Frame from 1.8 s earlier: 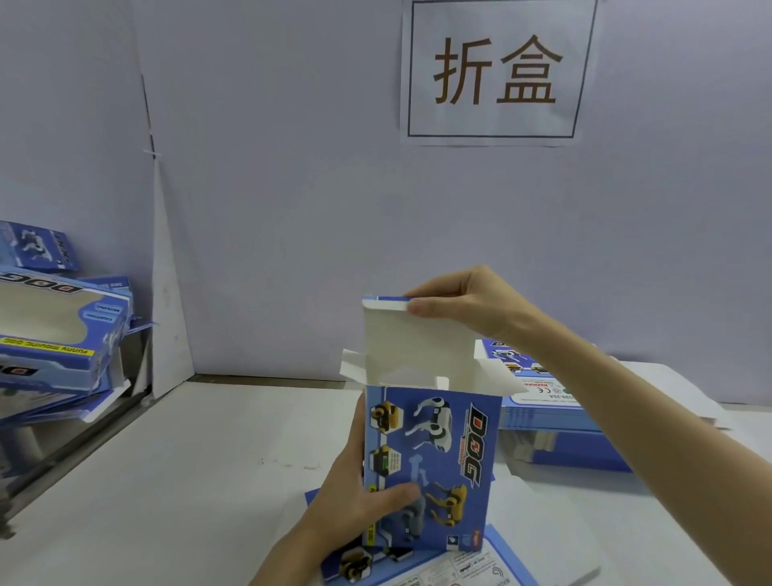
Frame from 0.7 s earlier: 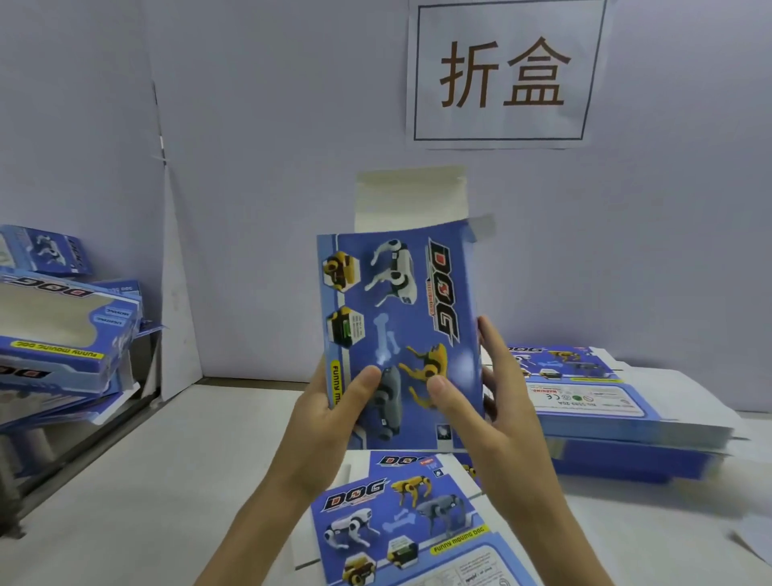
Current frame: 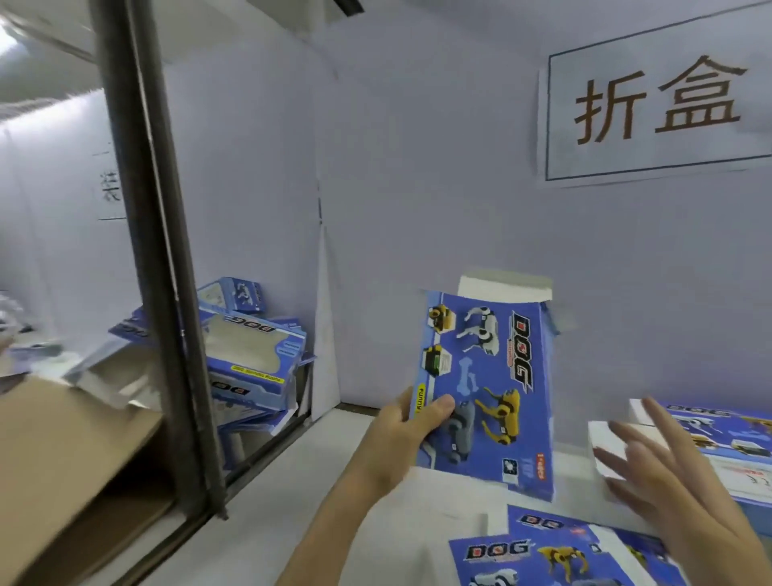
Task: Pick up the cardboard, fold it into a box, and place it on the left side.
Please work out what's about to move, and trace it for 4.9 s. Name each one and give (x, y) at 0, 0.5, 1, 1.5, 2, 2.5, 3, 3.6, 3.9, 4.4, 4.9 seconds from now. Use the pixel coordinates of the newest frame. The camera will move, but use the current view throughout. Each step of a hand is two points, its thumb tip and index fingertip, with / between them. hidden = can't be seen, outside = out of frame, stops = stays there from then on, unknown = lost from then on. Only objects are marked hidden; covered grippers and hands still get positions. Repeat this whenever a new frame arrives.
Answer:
blue toy dog box: (489, 387) (79, 271) hidden hidden hidden hidden hidden hidden hidden hidden hidden
blue toy dog box: (555, 564) (555, 564) outside (685, 471) outside outside outside outside outside outside outside
left hand: (457, 394)/(453, 418) (478, 467)/(466, 452) outside/(514, 542) (485, 369)/(491, 364) (546, 386)/(528, 334) (617, 420)/(605, 378) (591, 441)/(538, 394) (560, 419)/(550, 395) (637, 494)/(548, 378) (622, 506)/(597, 397) (609, 462)/(578, 400)
right hand: (643, 452)/(645, 386) (559, 500)/(534, 457) (593, 534)/(582, 510) (693, 432)/(746, 371) (739, 420)/(761, 362) (704, 479)/(676, 367) (730, 427)/(700, 447) (714, 438)/(700, 435) outside/(695, 400) (758, 430)/(698, 416) (753, 436)/outside

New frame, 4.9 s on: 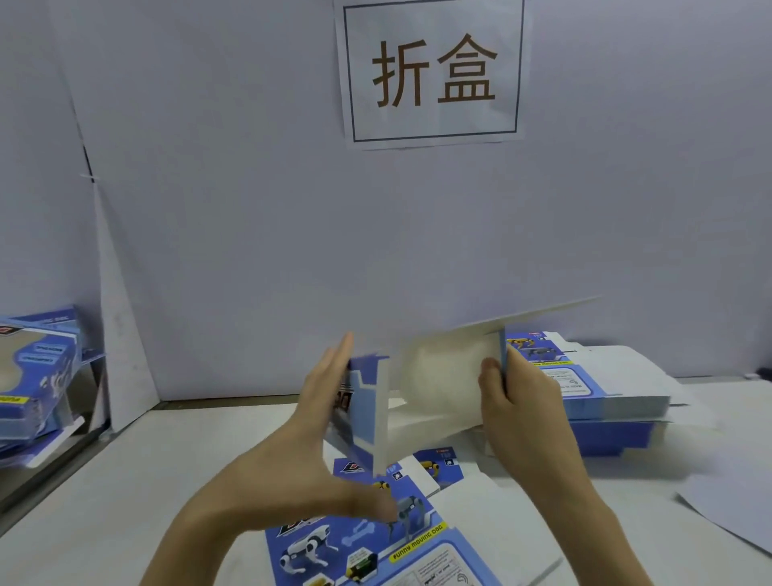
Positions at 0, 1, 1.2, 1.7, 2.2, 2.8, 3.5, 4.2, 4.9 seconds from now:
blue toy dog box: (422, 393) (384, 401) (403, 363) (374, 372) (378, 372) (368, 386) (359, 390) (366, 401) (335, 393)
left hand: (382, 401)/(367, 350) (336, 352)/(345, 372) (397, 442)/(296, 282) (401, 436)/(326, 301) (417, 465)/(341, 291) (423, 499)/(389, 330) (434, 467)/(415, 356) (425, 482)/(425, 377) (412, 462)/(399, 358)
right hand: (490, 354)/(497, 389) (427, 385)/(426, 356) (452, 366)/(450, 375) (495, 334)/(497, 330) (454, 401)/(404, 384) (520, 341)/(518, 293) (547, 324)/(517, 300) (498, 337)/(470, 334) (411, 377)/(387, 313)

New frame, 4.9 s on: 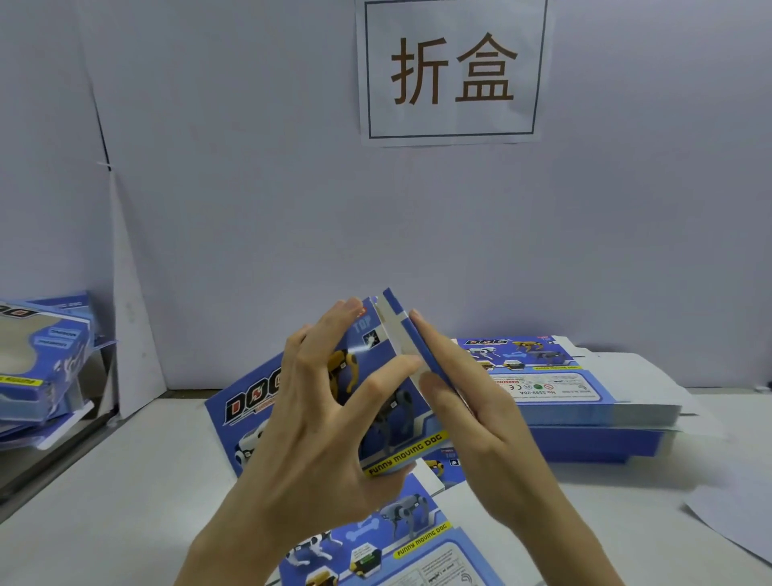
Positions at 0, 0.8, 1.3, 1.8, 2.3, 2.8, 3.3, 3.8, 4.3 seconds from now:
blue toy dog box: (350, 387) (340, 386) (348, 388) (357, 391) (379, 338) (352, 355) (408, 473) (419, 477) (423, 479)
left hand: (423, 459)/(414, 355) (407, 449)/(380, 340) unknown
right hand: (426, 374)/(405, 309) (390, 406)/(372, 350) unknown

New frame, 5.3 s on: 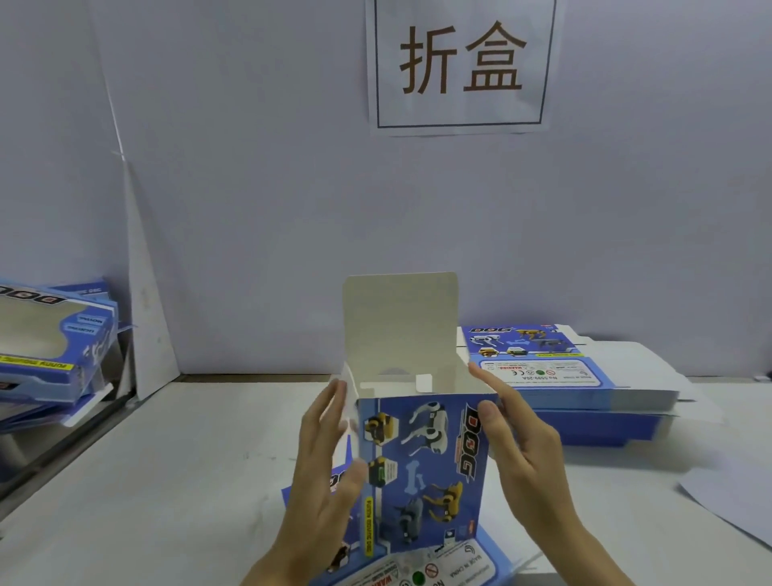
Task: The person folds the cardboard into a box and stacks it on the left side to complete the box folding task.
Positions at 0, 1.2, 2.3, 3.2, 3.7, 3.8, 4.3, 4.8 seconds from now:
blue toy dog box: (420, 457) (420, 462) (419, 458) (381, 325) (408, 330) (396, 330) (396, 322) (82, 227)
left hand: (377, 451)/(350, 381) (402, 503)/(364, 426) (407, 486)/(367, 417) (344, 328)/(369, 362) (391, 347)/(352, 293) (380, 353)/(356, 303) (377, 338)/(376, 315) (42, 243)/(99, 252)
right hand: (484, 403)/(474, 371) (407, 303)/(395, 285) (389, 296)/(379, 291) (420, 363)/(445, 285) (419, 368)/(426, 317) (415, 363)/(422, 311) (430, 377)/(458, 293) (377, 405)/(376, 335)

